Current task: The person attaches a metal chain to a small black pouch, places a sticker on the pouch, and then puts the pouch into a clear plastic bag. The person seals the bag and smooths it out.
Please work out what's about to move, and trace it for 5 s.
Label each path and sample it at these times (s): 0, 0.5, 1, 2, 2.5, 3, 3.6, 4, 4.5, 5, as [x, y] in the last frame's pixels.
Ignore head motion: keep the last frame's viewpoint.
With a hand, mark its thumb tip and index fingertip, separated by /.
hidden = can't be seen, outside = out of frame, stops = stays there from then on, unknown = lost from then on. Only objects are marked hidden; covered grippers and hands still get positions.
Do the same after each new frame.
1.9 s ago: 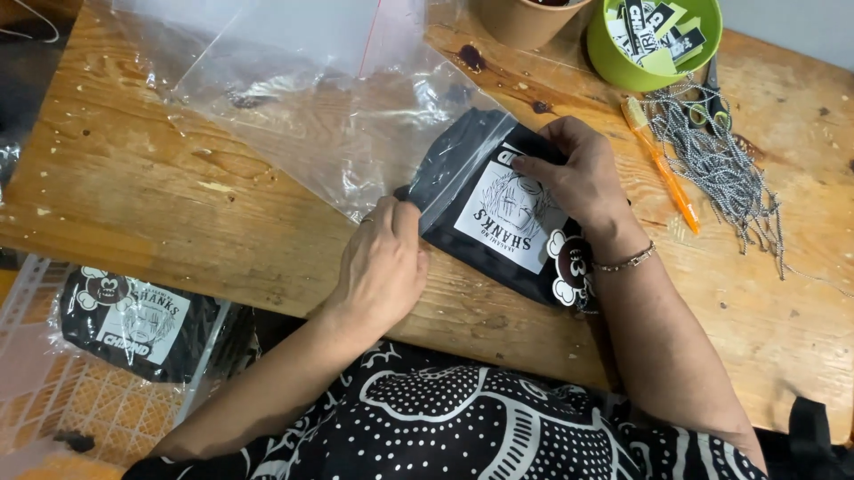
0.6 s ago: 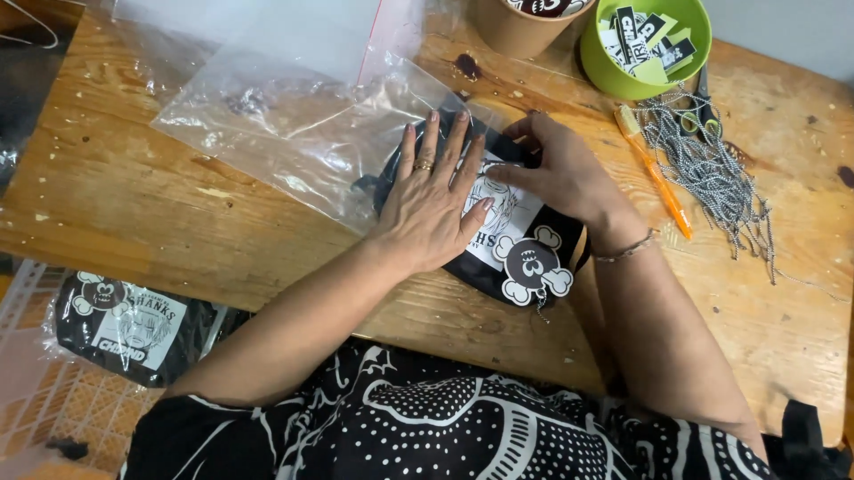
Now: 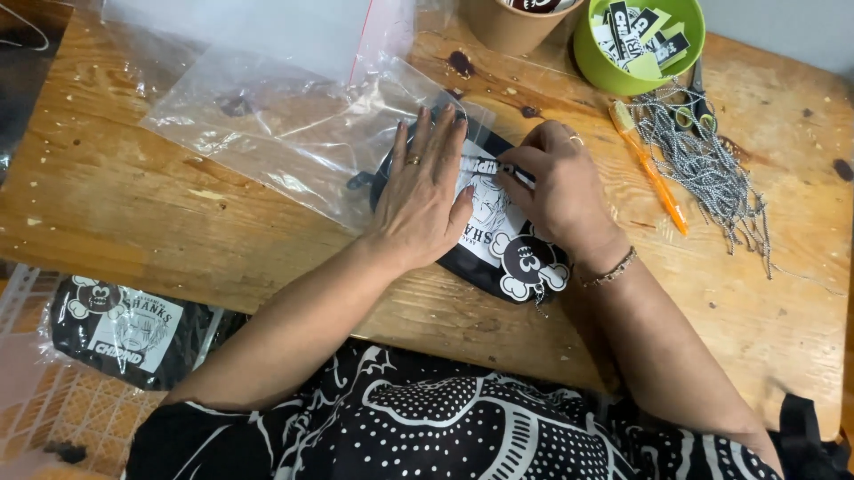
CHIPIND logo sticker: [488, 168] [485, 164] [476, 168] [482, 172] [470, 169] [464, 172] [486, 174] [480, 161] [490, 164] [482, 155]
left hand: [472, 188]/[463, 122] [466, 184]/[470, 146] [403, 141]/[444, 124] [461, 177]/[469, 160] [431, 158]/[461, 143] [394, 143]/[439, 122] [432, 162]/[460, 151] [469, 189]/[472, 167] [476, 197]/[473, 173] [483, 208]/[475, 183]
right hand: [502, 175]/[501, 160] [501, 179]/[511, 169] [507, 177]/[494, 175] [499, 184]/[499, 173] [498, 184]/[478, 177] [504, 182]/[486, 177] [513, 191]/[511, 186] [491, 177]/[510, 178] [501, 181]/[510, 172] [492, 164]/[507, 166]

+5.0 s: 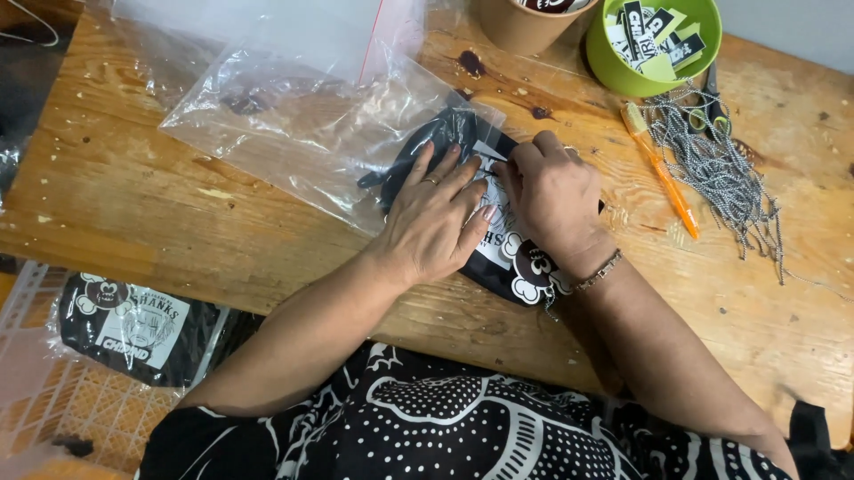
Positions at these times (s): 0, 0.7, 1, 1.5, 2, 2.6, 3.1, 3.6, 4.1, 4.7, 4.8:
black pouch with white print and skull tag: [482, 205] [484, 204] [484, 198] [483, 197] [481, 196] [472, 203] [472, 203] [451, 200] [442, 192] stops
clear plastic zip bag: [334, 137] [336, 139] [329, 141] [326, 141] [322, 136] [320, 123] [323, 123] [355, 115] stops
CHIPIND logo sticker: [492, 157] [496, 159] [477, 157] [446, 155] [434, 153] [438, 156] [441, 157] [441, 154] [441, 151] hidden hidden
left hand: [494, 212]/[485, 186] [489, 201]/[490, 165] [480, 196]/[485, 163] [488, 209]/[477, 157] [500, 209]/[473, 160] [471, 153]/[476, 114] [479, 108]/[459, 120] [504, 93]/[499, 110] [438, 108]/[447, 101] [435, 98]/[430, 131] [437, 98]/[427, 134]
right hand: [502, 167]/[518, 169] [511, 183]/[489, 176] [513, 164]/[483, 157] [501, 175]/[491, 158] [577, 210]/[592, 176] [552, 227]/[558, 195] [552, 226]/[552, 192] [534, 219]/[556, 178] [463, 193]/[451, 165] [439, 186]/[455, 188] [439, 186]/[453, 187]

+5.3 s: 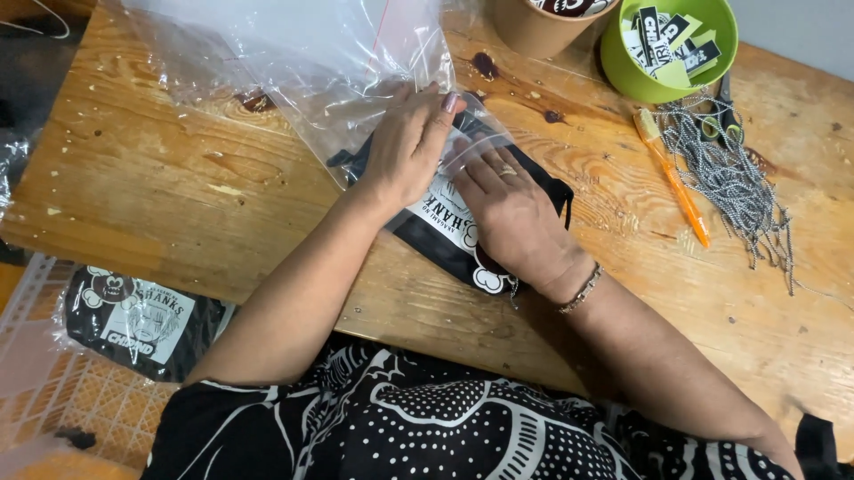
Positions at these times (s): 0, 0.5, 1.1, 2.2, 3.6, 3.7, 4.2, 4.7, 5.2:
black pouch with white print and skull tag: [456, 195] [465, 198] [469, 197] [474, 195] [473, 195] [474, 195] [473, 194] [474, 197] [475, 203]
clear plastic zip bag: [368, 107] [376, 103] [380, 102] [383, 100] [383, 98] [384, 98] [384, 98] [388, 101] [410, 103]
left hand: [448, 103]/[468, 111] [461, 117]/[482, 125] [457, 115]/[485, 121] [452, 106]/[495, 106] [461, 117]/[494, 120] [460, 116]/[495, 120] [461, 118]/[496, 122] [521, 181]/[509, 117] [535, 181]/[520, 141]
right hand: [489, 196]/[449, 161] [466, 210]/[474, 178] [474, 207]/[479, 176] [464, 202]/[459, 173] [458, 233]/[448, 177] [456, 235]/[451, 182] [449, 227]/[447, 175] [527, 243]/[533, 183] [532, 238]/[539, 193]

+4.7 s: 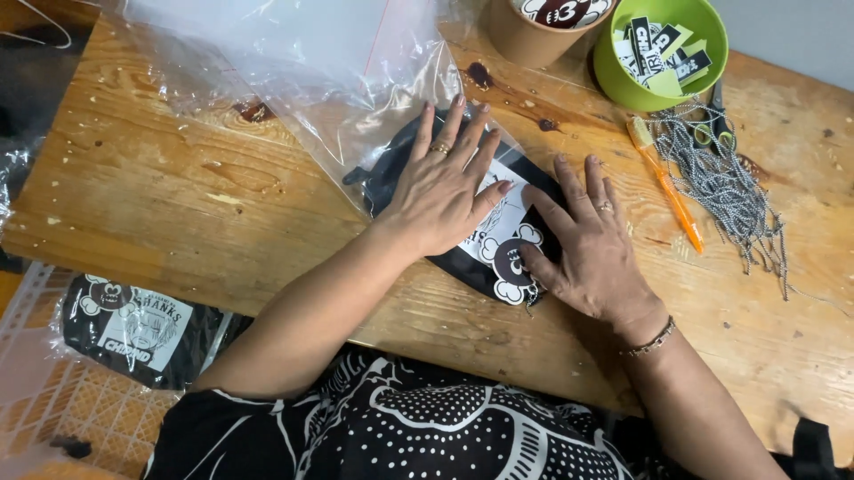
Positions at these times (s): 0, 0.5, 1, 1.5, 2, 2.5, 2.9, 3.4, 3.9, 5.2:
black pouch with white print and skull tag: [467, 204] [469, 210] [473, 209] [483, 218] [480, 211] [480, 210] [479, 216] [474, 209] [461, 164] [459, 148]
clear plastic zip bag: [382, 109] [403, 111] [404, 119] [430, 113] [436, 113] [439, 121] [438, 120] [434, 118] [445, 111] [445, 103]
CHIPIND logo sticker: hidden hidden [441, 165] [464, 165] [468, 160] [469, 159] [466, 164] [463, 155] [458, 107] [459, 93]
left hand: [514, 188]/[502, 124] [527, 188]/[512, 148] [456, 243]/[366, 160] [442, 264]/[372, 185] [450, 262]/[371, 189] [431, 258]/[357, 195] [446, 265]/[381, 187] [462, 338]/[417, 202] [441, 274]/[427, 206] [421, 238]/[424, 234]
right hand: [521, 249]/[526, 190] [526, 243]/[532, 199] [494, 175]/[511, 129] [528, 169]/[534, 152] [537, 162]/[544, 145] [525, 186]/[525, 161] [554, 292]/[535, 160] [548, 280]/[525, 183] [529, 234]/[526, 190] [471, 265]/[471, 229]

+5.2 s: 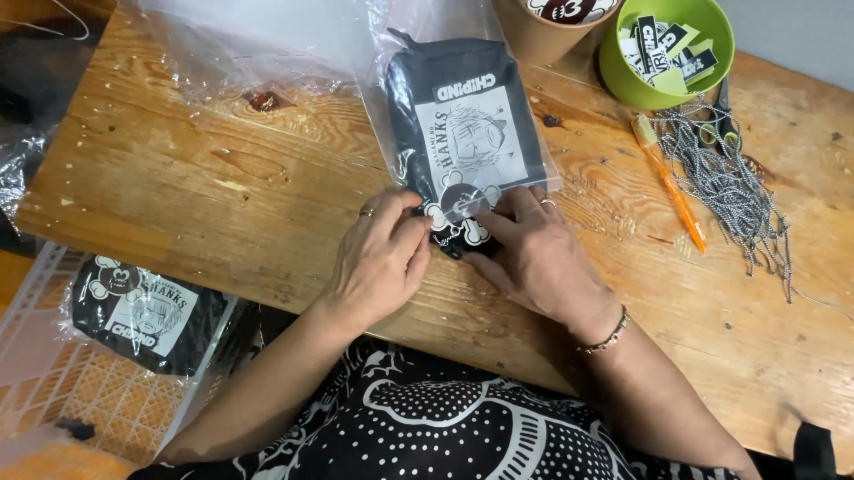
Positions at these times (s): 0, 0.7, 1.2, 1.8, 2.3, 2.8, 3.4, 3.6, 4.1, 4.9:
black pouch with white print and skull tag: [464, 141] [462, 136] [458, 139] [450, 138] [454, 153] [445, 130] [460, 141] [465, 144] [471, 147] [480, 200]
clear plastic zip bag: [452, 96] [450, 97] [442, 112] [446, 128] [453, 144] [445, 143] [462, 157] [468, 159] [472, 160] [489, 190]
CHIPIND logo sticker: [466, 87] [463, 81] [451, 84] [447, 83] [454, 99] [441, 74] [441, 89] [443, 90] [441, 100] hidden
left hand: [424, 229]/[427, 225] [423, 237]/[428, 236] [424, 254]/[421, 250] [447, 249]/[436, 236] [463, 261]/[458, 250] [463, 271]/[469, 259] [506, 229]/[510, 195] [518, 201]/[534, 158] [552, 185]/[555, 132] [574, 149]/[508, 145]
right hand: [472, 258]/[473, 222] [485, 252]/[491, 195] [525, 250]/[553, 182] [539, 215]/[537, 192] [532, 250]/[538, 193] [516, 214]/[532, 203] [573, 202]/[575, 174] [587, 219]/[578, 199] [606, 196]/[592, 187] [611, 177]/[606, 159]

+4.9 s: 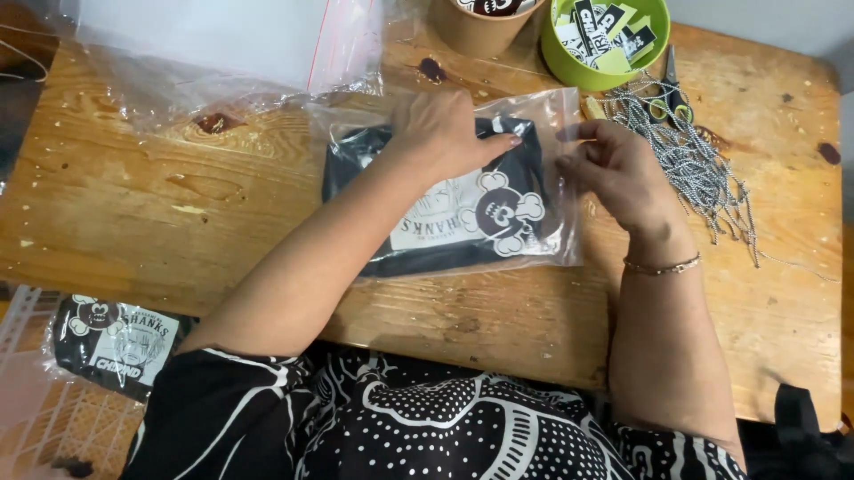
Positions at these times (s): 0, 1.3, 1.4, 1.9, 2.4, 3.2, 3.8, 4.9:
black pouch with white print and skull tag: [438, 197] [430, 218] [431, 212] [430, 206] [431, 219] [417, 228] [415, 224] [413, 233]
clear plastic zip bag: [446, 187] [432, 209] [434, 204] [429, 194] [432, 204] [424, 214] [422, 216] [418, 221]
CHIPIND logo sticker: hidden [393, 272] [392, 269] [389, 256] [396, 262] [381, 270] [381, 275] [386, 284]
left hand: [522, 137]/[458, 140] [506, 123]/[483, 116] [508, 118]/[485, 114] [516, 100]/[476, 95] [484, 125]/[470, 110] [484, 128]/[450, 111] [463, 112]/[459, 109] [477, 92]/[467, 109]
right hand: [562, 161]/[556, 143] [542, 139]/[568, 122] [537, 150]/[569, 120] [539, 153]/[550, 168] [537, 153]/[549, 176] [542, 191]/[560, 213] [541, 200]/[566, 212] [434, 214]/[478, 148]

